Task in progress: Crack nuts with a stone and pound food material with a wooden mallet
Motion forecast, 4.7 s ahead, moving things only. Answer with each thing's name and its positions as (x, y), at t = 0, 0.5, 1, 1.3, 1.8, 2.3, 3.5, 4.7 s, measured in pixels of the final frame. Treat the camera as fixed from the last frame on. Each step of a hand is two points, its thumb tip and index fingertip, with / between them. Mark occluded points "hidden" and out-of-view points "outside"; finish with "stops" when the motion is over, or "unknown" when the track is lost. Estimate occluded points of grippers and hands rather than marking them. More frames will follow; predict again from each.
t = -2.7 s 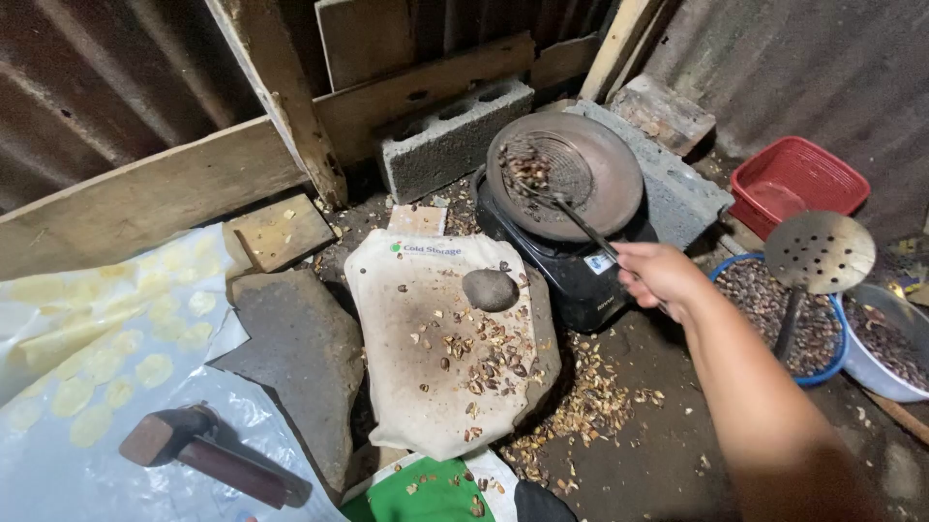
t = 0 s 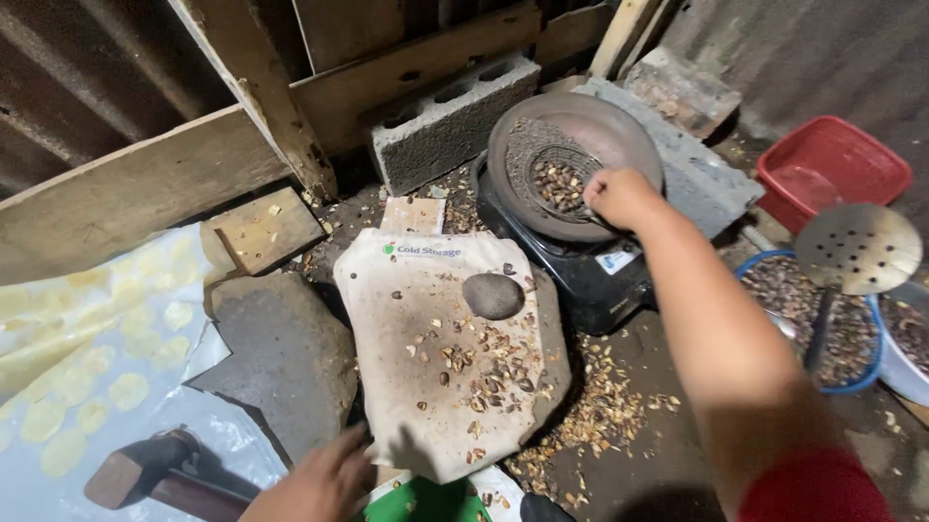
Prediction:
round grey stone: (493, 296) (493, 296) (493, 296) (493, 296) (498, 325) (462, 337) (421, 347) (407, 350)
handful of roasted brown nuts: hidden (545, 187) (473, 283) (416, 358) (429, 350) (430, 350) hidden (401, 363)
right hand: (595, 200)/(593, 203) (554, 198)/(556, 183) (486, 253)/(473, 251) (452, 377)/(447, 367) (494, 338)/(487, 305) (455, 353)/(458, 322) (428, 359)/(415, 329) (413, 362)/(402, 330)

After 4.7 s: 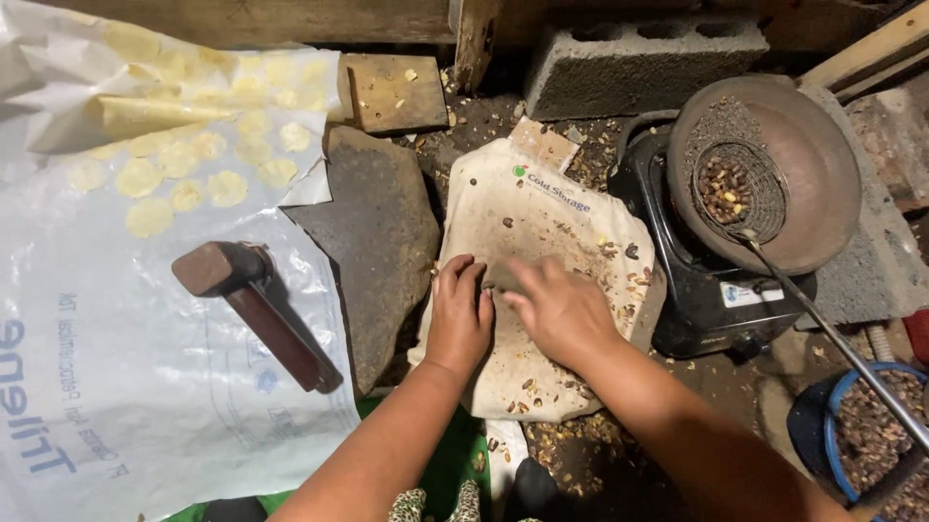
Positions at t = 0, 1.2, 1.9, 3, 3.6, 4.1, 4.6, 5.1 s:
round grey stone: (509, 278) (524, 289) (513, 271) (575, 270) (539, 251) (555, 264) (610, 291) (610, 291)
handful of roasted brown nuts: (486, 287) (498, 297) (488, 272) (493, 269) (513, 283) (513, 283) (513, 273) (514, 287)
left hand: (486, 292)/(483, 265) (497, 292)/(490, 285) (483, 287)/(484, 255) (495, 263)/(495, 253) (510, 288)/(491, 247) (500, 289)/(490, 253) (504, 285)/(506, 270) (481, 273)/(493, 272)
right hand: (510, 293)/(510, 257) (523, 309)/(521, 274) (510, 290)/(519, 260) (567, 275)/(580, 244) (536, 263)/(544, 233) (544, 275)/(560, 240) (591, 238)/(597, 235) (552, 316)/(537, 313)

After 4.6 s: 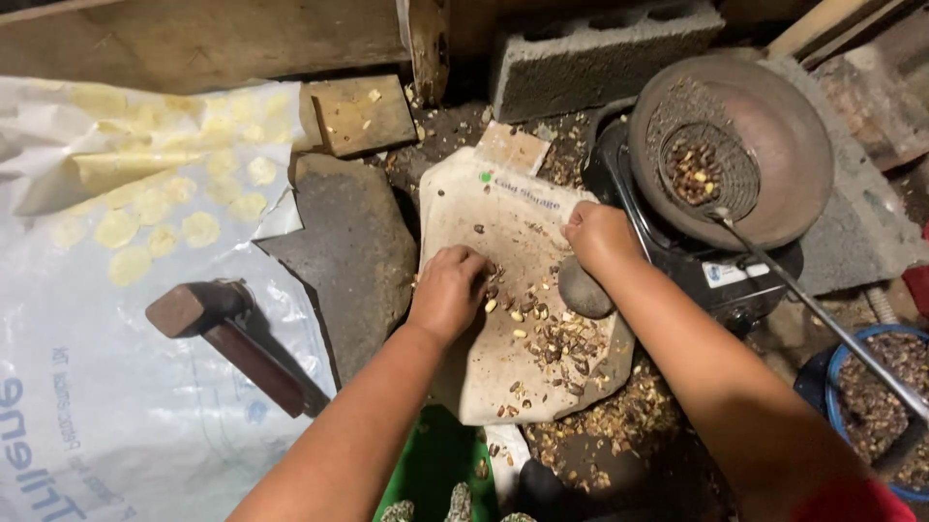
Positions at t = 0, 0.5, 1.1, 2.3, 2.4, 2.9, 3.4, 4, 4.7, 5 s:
brown wooden-handled mallet: (222, 336) (222, 336) (222, 336) (222, 336) (222, 336) (222, 336) (222, 336) (223, 323) (126, 255) (115, 269)
handful of pale yellow kernels: hidden hidden hidden (533, 300) (531, 293) (424, 326) outside (134, 303) (105, 313) (141, 298)
left hand: (486, 290)/(485, 276) (457, 282)/(469, 280) (463, 299)/(475, 309) (499, 300)/(492, 289) (482, 292)/(487, 289) (409, 303)/(437, 290) outside (134, 312)/(141, 299) (110, 320)/(101, 311) (139, 302)/(137, 298)
right hand: (568, 234)/(574, 231) (533, 317)/(519, 315) (532, 319)/(523, 315) (537, 310)/(519, 292) (541, 308)/(519, 288) (479, 295)/(476, 280) (255, 337)/(261, 307) (220, 337)/(259, 317) (110, 282)/(179, 261) (103, 289)/(167, 281)

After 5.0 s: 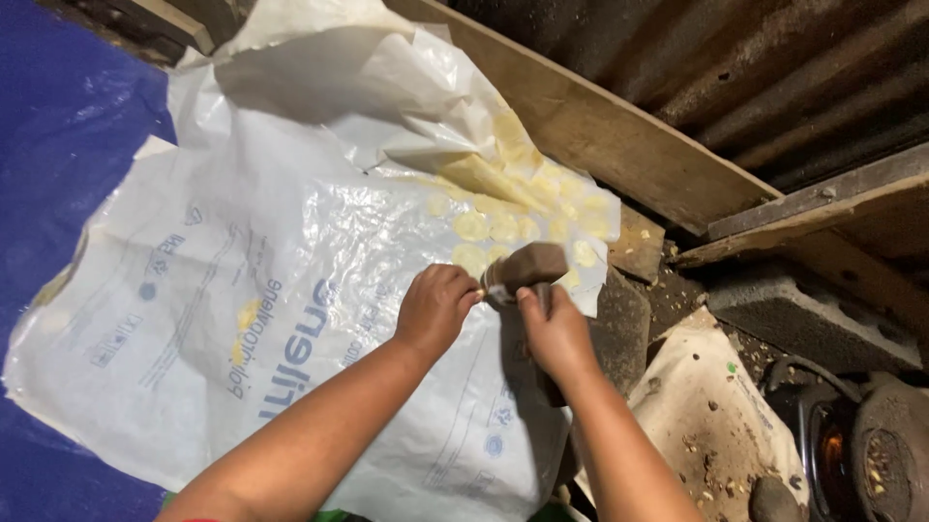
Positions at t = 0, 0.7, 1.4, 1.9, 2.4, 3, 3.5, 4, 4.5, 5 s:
brown wooden-handled mallet: (534, 286) (544, 275) (538, 259) (503, 266) (521, 264) (507, 284) (473, 285) (502, 232) (455, 217) (478, 188)
handful of pale yellow kernels: (478, 293) hidden hidden (425, 287) (423, 286) (421, 285) (424, 259) (427, 235) hidden hidden
left hand: (476, 296)/(472, 289) (446, 302)/(447, 293) (463, 298)/(459, 288) (428, 301)/(428, 288) (443, 306)/(440, 298) (418, 293)/(416, 285) (402, 291)/(406, 287) (427, 240)/(428, 209) (398, 279)/(402, 266) (423, 246)/(417, 211)
right hand: (515, 294)/(535, 307) (522, 289)/(542, 305) (518, 264)/(538, 285) (488, 285)/(515, 293) (502, 285)/(520, 296) (483, 310)/(509, 309) (460, 295)/(489, 296) (483, 245)/(505, 260) (445, 225)/(471, 237) (463, 204)/(481, 217)

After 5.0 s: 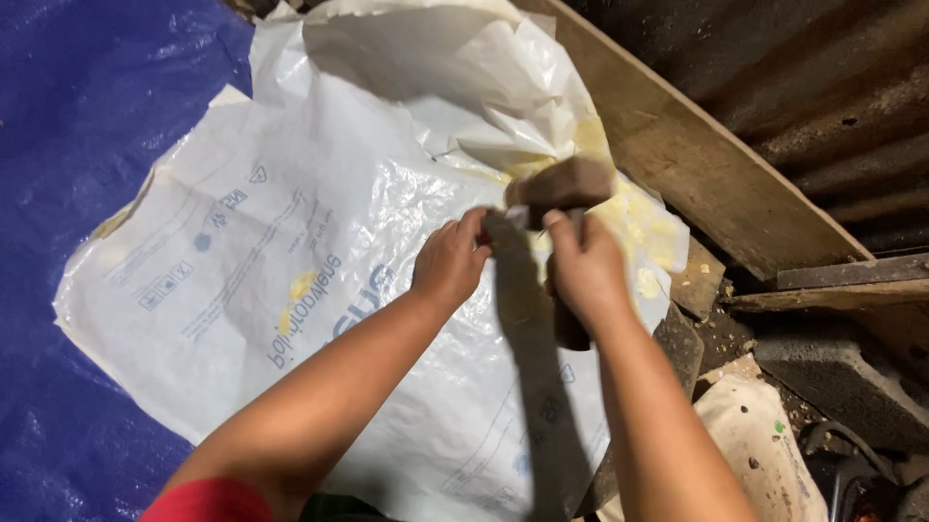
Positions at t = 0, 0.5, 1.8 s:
brown wooden-handled mallet: (562, 204) (524, 234) (514, 268)
left hand: (483, 251)/(483, 215) (452, 278)/(453, 247) (452, 282)/(454, 254)
right hand: (544, 220)/(555, 234) (513, 240)/(539, 249) (505, 287)/(530, 295)

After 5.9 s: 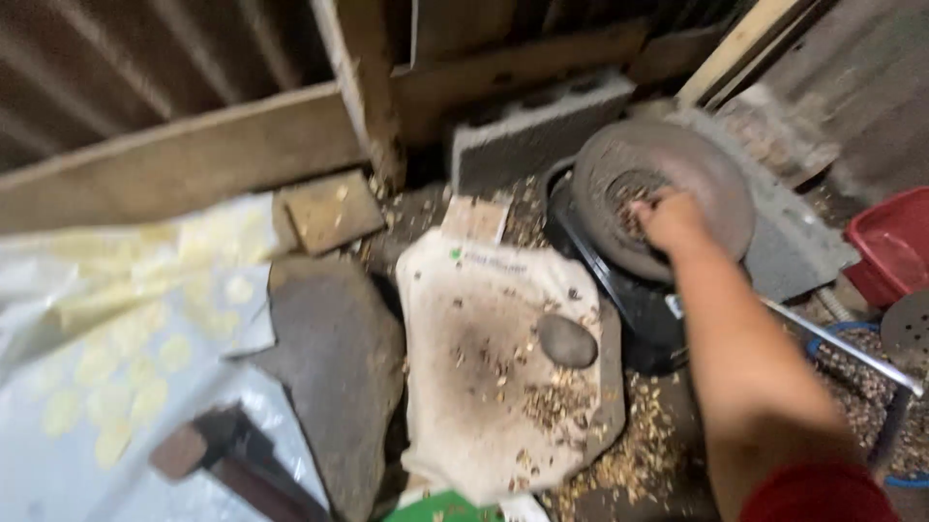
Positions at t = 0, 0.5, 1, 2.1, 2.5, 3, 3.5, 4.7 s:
round grey stone: (566, 341) (566, 341) hidden (535, 369) (542, 367) (517, 375) (522, 358) (514, 377)
handful of roasted brown nuts: (633, 215) (624, 209) (495, 358) (498, 386) (486, 379) (475, 383) stops
right hand: (649, 198)/(660, 198) (627, 202)/(635, 204) (532, 320)/(516, 307) (529, 398)/(525, 360) (528, 396)/(527, 361) (512, 398)/(501, 367) (521, 390)/(512, 354) (509, 410)/(502, 371)

